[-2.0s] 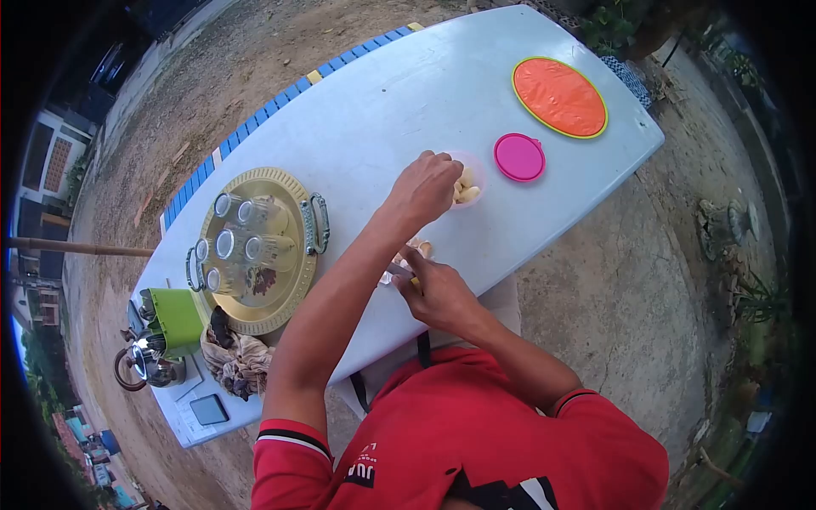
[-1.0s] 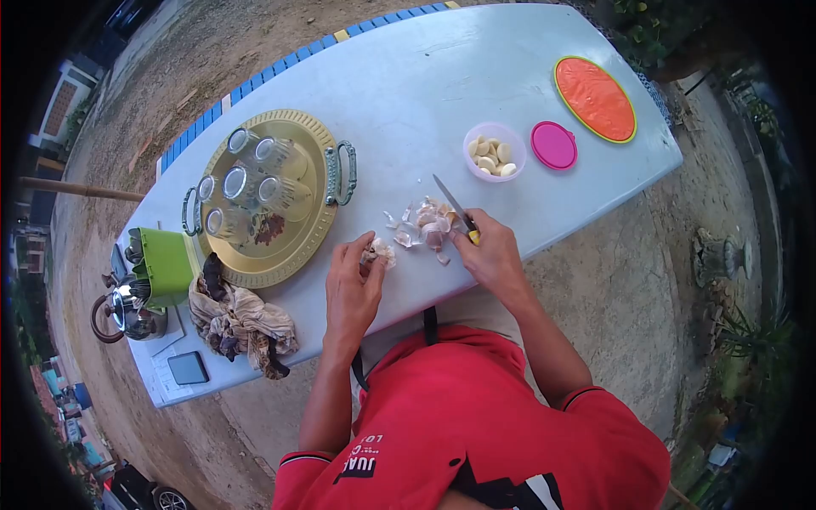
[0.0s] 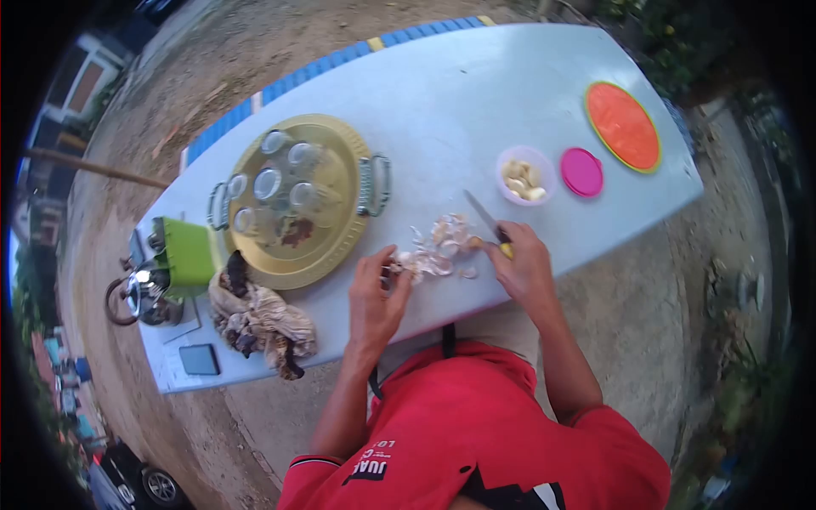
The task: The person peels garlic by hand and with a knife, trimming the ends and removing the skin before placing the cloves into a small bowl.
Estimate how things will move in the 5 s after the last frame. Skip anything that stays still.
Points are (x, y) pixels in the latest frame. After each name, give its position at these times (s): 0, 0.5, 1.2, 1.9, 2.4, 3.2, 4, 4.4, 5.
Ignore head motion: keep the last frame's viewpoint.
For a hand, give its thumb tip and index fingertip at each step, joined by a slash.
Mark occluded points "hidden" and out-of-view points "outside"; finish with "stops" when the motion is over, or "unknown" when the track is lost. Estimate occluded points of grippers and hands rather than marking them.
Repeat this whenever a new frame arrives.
yellow-handled knife: (492, 227) (502, 219) (516, 231) stops
garlic bulb: (400, 266) (409, 267) (421, 252) (429, 239) (434, 240) (419, 250) (410, 260) (416, 257) (415, 255)
left hand: (408, 276)/(393, 251) (417, 268)/(410, 252) (424, 260)/(423, 236) (417, 251)/(414, 227) (430, 258)/(424, 230) (424, 257)/(414, 230) (406, 261)/(399, 239) (412, 259)/(407, 241) (415, 260)/(409, 246)
right hand: (491, 245)/(502, 229) (511, 235)/(515, 211) (437, 255)/(429, 231) (442, 253)/(439, 221) (452, 252)/(448, 224) (440, 265)/(434, 245) (435, 202)/(432, 193) (423, 274)/(415, 243) (430, 263)/(420, 244)

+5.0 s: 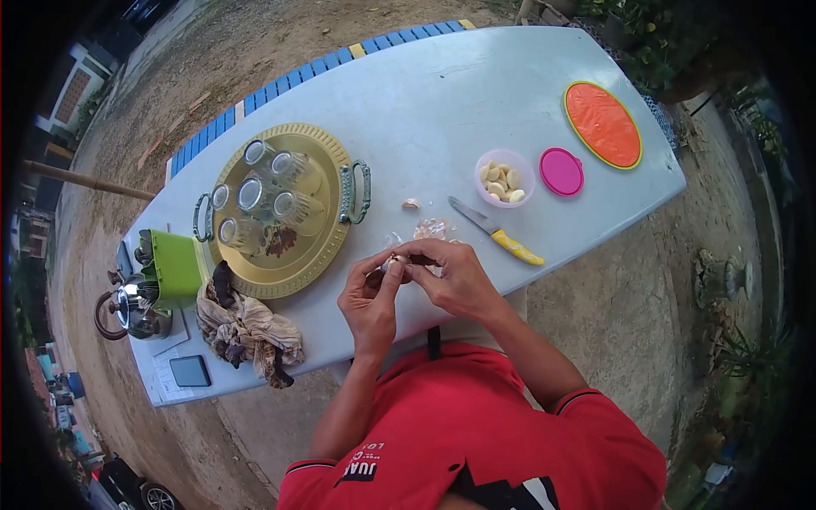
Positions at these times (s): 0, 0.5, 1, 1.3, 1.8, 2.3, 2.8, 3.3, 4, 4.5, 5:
yellow-handled knife: (496, 233) (496, 233) (496, 233) (496, 233) (496, 233) (496, 233) (496, 233) (496, 231) (477, 217) (464, 225) (434, 248)
garlic bulb: (396, 261) (397, 257) (385, 263) (381, 269) (379, 274) hidden hidden hidden hidden hidden (360, 271)
left hand: (396, 266)/(391, 253) (395, 266)/(389, 254) (383, 267)/(378, 254) (383, 276)/(375, 261) (385, 278)/(377, 259) (415, 254)/(417, 248) (398, 255)/(401, 245) (410, 258)/(412, 240) (402, 258)/(399, 242) (409, 262)/(406, 252) (416, 252)/(412, 247)
right hand: (412, 268)/(400, 251) (413, 262)/(406, 246) (426, 242)/(416, 231) (435, 243)/(426, 226) (431, 250)/(428, 240) (431, 242)/(418, 244) (434, 208)/(435, 202) (503, 246)/(512, 235) (483, 242)/(474, 227) (458, 246)/(473, 218) (448, 267)/(439, 249)

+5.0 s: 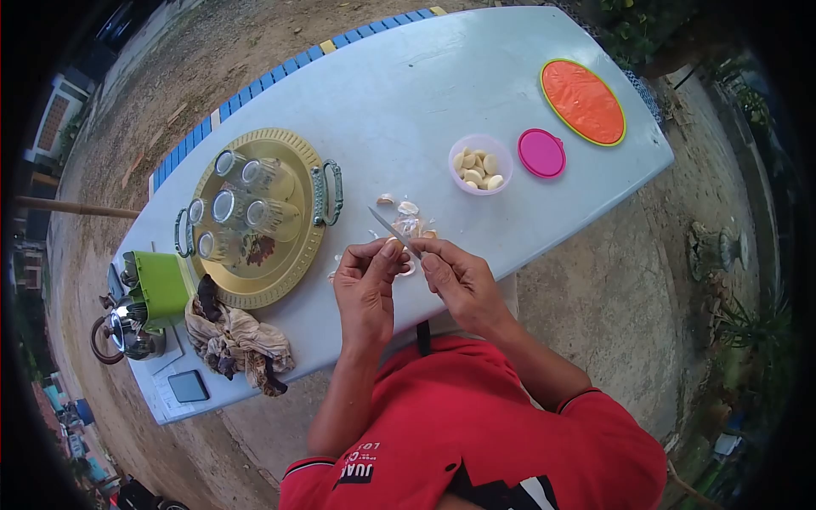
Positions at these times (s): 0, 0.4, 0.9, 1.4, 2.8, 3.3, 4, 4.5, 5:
left hand: (389, 250)/(385, 246) (381, 252)/(379, 240) (386, 254)/(386, 243) (390, 253)/(391, 244) (388, 246)/(388, 239) (386, 248)/(388, 240) (401, 254)/(403, 246) (387, 249)/(397, 243) (389, 244)/(398, 241)
right hand: (422, 264)/(413, 246) (407, 266)/(398, 240) (408, 264)/(400, 248) (410, 257)/(402, 250) (414, 260)/(401, 242) (415, 261)/(402, 244) (416, 249)/(415, 249) (430, 239)/(427, 247) (414, 247)/(413, 250)

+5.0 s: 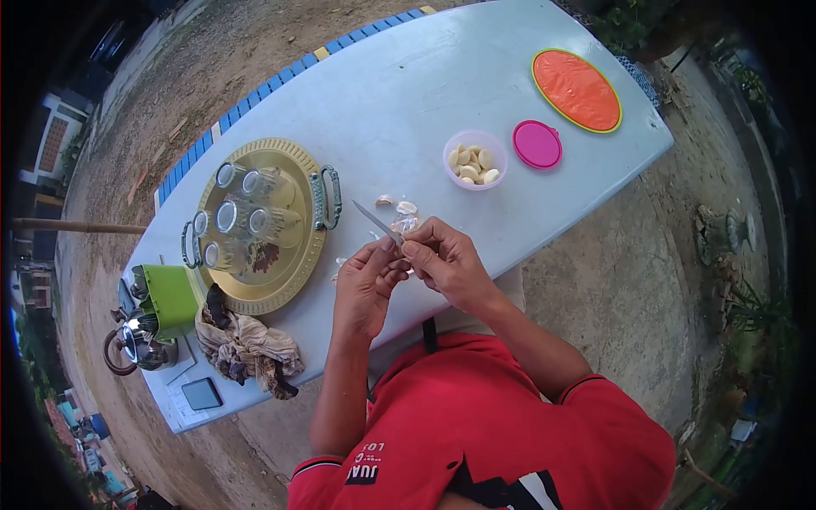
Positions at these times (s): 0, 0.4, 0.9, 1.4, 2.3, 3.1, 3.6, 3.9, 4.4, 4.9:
yellow-handled knife: (393, 236) (418, 215) (412, 225) (396, 247) (397, 253) (414, 243) (394, 249) (398, 244) (408, 245) (406, 255)
left hand: (386, 244)/(396, 240) (394, 255)/(397, 235) (389, 257)/(388, 232) (386, 254)/(388, 229) (381, 252)/(388, 228) (387, 255)/(383, 229) (386, 252)/(381, 229) (384, 252)/(381, 230) (389, 253)/(385, 230) (389, 255)/(392, 240)
right hand: (409, 245)/(409, 248) (427, 211)/(426, 221) (424, 237)/(422, 226) (411, 257)/(398, 242) (411, 263)/(400, 247) (421, 240)/(408, 226) (407, 258)/(395, 239) (412, 250)/(396, 236) (420, 244)/(401, 231) (415, 251)/(398, 238)

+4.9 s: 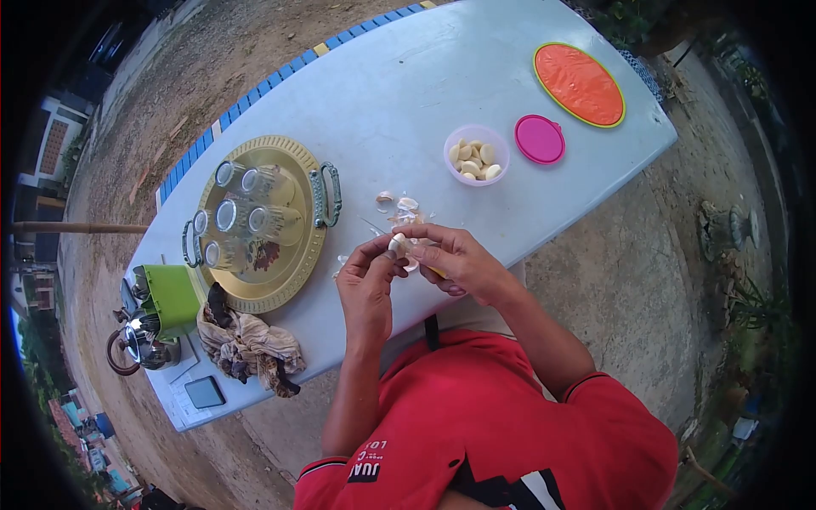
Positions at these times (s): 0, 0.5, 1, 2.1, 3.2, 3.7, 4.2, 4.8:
yellow-handled knife: (407, 252) (407, 249) (403, 245) (408, 244) (399, 247) (410, 243) (419, 227) (408, 244)
right hand: (415, 249)/(398, 235) (416, 248)/(401, 232) (415, 249)/(396, 236) (424, 243)/(404, 238) (415, 261)/(403, 231) (424, 245)/(407, 241) (430, 225)/(416, 227) (420, 245)/(402, 237)

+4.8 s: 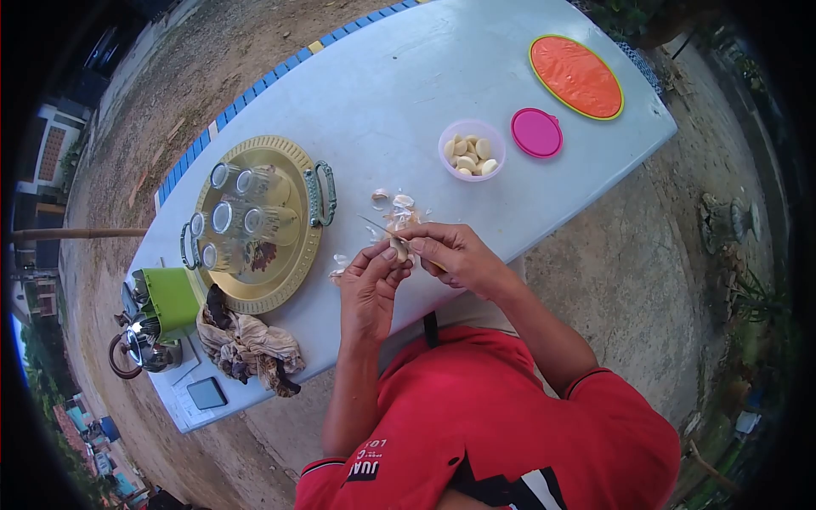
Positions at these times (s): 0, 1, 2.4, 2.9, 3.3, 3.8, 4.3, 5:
yellow-handled knife: (403, 242) (404, 227) (406, 236) (411, 224) (423, 217) (397, 243) (404, 241) (410, 224)
right hand: (414, 243)/(396, 235) (415, 237)/(413, 231) (419, 240)/(402, 231) (426, 227)/(407, 218) (430, 217)/(415, 204) (408, 249)/(393, 236) (416, 243)/(397, 234) (421, 235)/(415, 229)

